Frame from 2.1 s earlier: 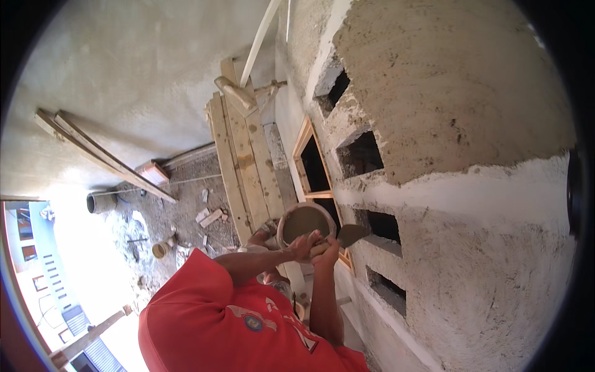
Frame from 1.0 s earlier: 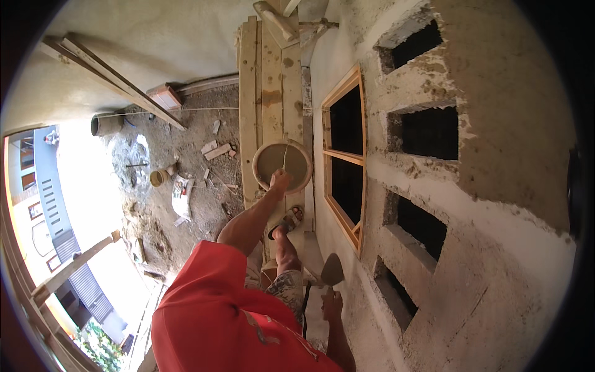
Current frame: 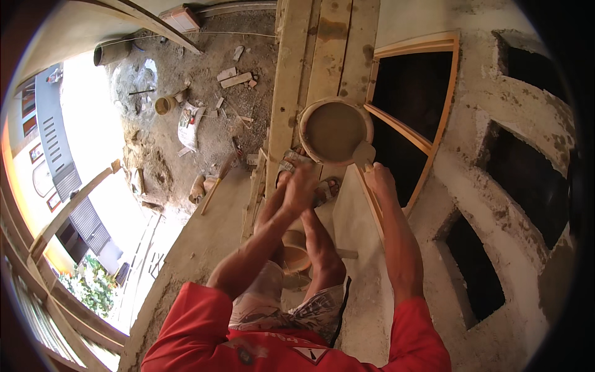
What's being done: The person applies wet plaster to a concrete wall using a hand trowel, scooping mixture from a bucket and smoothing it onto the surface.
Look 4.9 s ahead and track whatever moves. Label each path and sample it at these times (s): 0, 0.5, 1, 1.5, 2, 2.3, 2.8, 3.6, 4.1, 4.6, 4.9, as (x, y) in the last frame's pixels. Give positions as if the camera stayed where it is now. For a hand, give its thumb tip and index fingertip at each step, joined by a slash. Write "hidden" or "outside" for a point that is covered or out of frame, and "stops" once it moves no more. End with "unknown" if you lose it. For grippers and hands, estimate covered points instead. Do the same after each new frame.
steel trowel with wooden handle: (365, 157) (359, 153) (345, 146) (350, 145) (344, 143) (375, 134) (347, 139) (346, 147) (354, 138) (345, 143) (370, 157)
left hand: (314, 181)/(313, 168) (336, 207)/(332, 196) (340, 204)/(336, 192) (340, 200)/(336, 191) (343, 201)/(339, 190) stops
right hand: (369, 170)/(373, 171) (360, 172)/(364, 163) (347, 168)/(350, 156) (349, 165)/(354, 152) (351, 170)/(352, 158) (379, 165)/(383, 149) (353, 163)/(355, 152) (358, 171)/(359, 158) (356, 161)/(359, 154) (352, 164)/(356, 155) (384, 179)/(389, 173)

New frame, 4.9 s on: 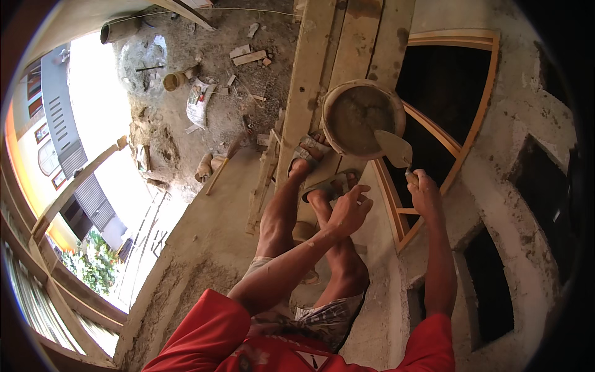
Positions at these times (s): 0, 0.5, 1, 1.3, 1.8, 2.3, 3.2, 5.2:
steel trowel with wooden handle: (398, 154) (366, 138) (371, 146) (373, 140) hidden hidden (465, 284) hidden
left hand: (369, 202)/(365, 189) (364, 204)/(362, 190) (364, 206)/(362, 192) (361, 191)/(360, 179) (300, 151)/(298, 135) (275, 164)/(268, 143) (322, 239)/(329, 227) (255, 180)/(244, 148)
right hand: (412, 182)/(417, 175) (366, 144)/(373, 143) (370, 161)/(375, 151) (385, 172)/(392, 164) unknown

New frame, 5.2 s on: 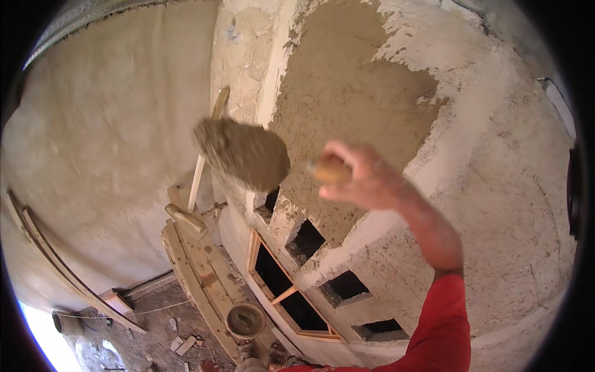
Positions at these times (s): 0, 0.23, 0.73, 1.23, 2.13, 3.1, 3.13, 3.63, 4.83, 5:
steel trowel with wooden handle: (266, 161) (288, 73) (422, 85) (271, 317) (256, 331) (270, 236) (270, 227) (329, 11) (268, 323) (259, 323)
left hand: (217, 356)/(208, 352) (217, 360)/(208, 355) outside outside outside (232, 345)/(228, 343) (232, 341)/(228, 338) (224, 344)/(219, 341) outside outside
right hand: (320, 192)/(323, 169) (365, 108)/(350, 93) (435, 112)/(441, 100) (284, 320)/(287, 316) (261, 335)/(261, 330) (302, 256)/(305, 236) (306, 246)/(310, 226) (384, 40)/(374, 41) (276, 325)/(279, 324) (266, 325)/(269, 325)

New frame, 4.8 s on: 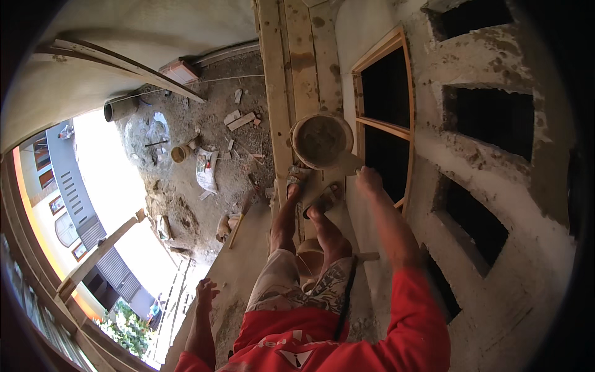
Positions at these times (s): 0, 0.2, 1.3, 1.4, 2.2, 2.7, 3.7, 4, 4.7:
steel trowel with wooden handle: (351, 165) (338, 155) (487, 195) (523, 212) hidden (551, 293) (338, 149) (329, 155) (328, 150)
left hand: (211, 284)/(210, 280) (218, 295)/(217, 292) (244, 226)/(244, 220) (245, 222)/(245, 215) (264, 209)/(266, 205) (251, 210)/(255, 208) (238, 302)/(238, 300) (238, 299)/(238, 297) (230, 285)/(229, 282)
right hand: (359, 176)/(363, 176) (345, 163)/(349, 164) (481, 264)/(505, 235) (503, 284)/(528, 257) unknown

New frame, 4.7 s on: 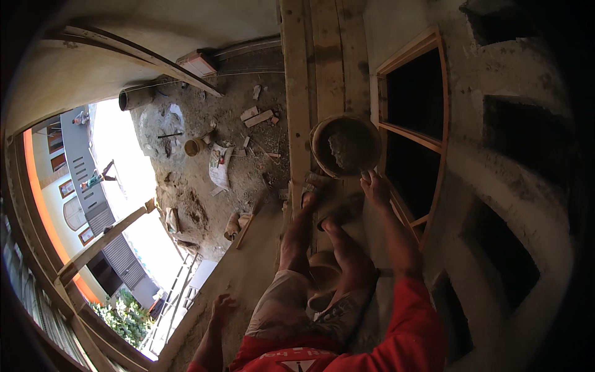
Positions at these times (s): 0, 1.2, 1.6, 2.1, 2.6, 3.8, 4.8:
steel trowel with wooden handle: (351, 160) hidden hidden (412, 238) (376, 150) (355, 157) hidden
left hand: (229, 299)/(229, 294) (266, 201)/(273, 198) (263, 205)/(274, 207) (266, 242)/(269, 234) (322, 210)/(322, 209) (252, 244)/(253, 240) (303, 196)/(307, 198)

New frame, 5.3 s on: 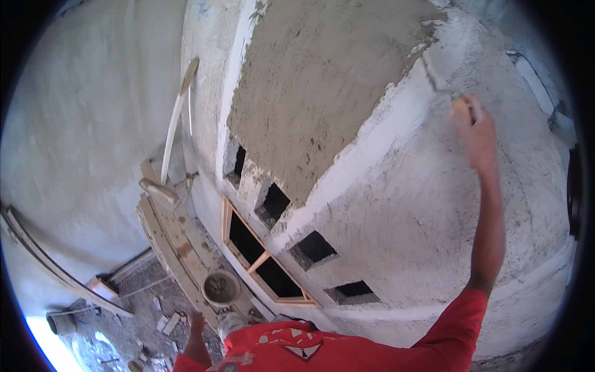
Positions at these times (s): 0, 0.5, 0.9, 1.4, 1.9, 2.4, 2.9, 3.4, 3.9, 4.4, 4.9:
steel trowel with wooden handle: (430, 74) (269, 279) (271, 309) (278, 321) (267, 305) (234, 290) (248, 278) (241, 277) (262, 156) (455, 25) (294, 241)
round bucket of wet plaster: (221, 288) (221, 288) (221, 288) (221, 288) (215, 289) (222, 295) (223, 274) (231, 269) (226, 271) (219, 285) (236, 280)
left hand: (200, 309)/(203, 310) (230, 312)/(230, 312) (248, 319)/(244, 319) (228, 303)/(224, 302) (214, 305)/(213, 303) (219, 316)/(218, 313) (212, 295)/(210, 291) (213, 288)/(211, 284) (208, 290)/(201, 280) (205, 303)/(195, 295) (217, 292)/(215, 289)
right hand: (449, 112)/(456, 101) (291, 288)/(292, 278) (282, 317)/(286, 314) (287, 328)/(291, 326) (277, 314)/(280, 310) (252, 294)/(247, 289) (268, 284)/(266, 276) (266, 287)/(266, 276) (313, 195)/(314, 166) (464, 47)/(466, 48) (332, 246)/(327, 231)

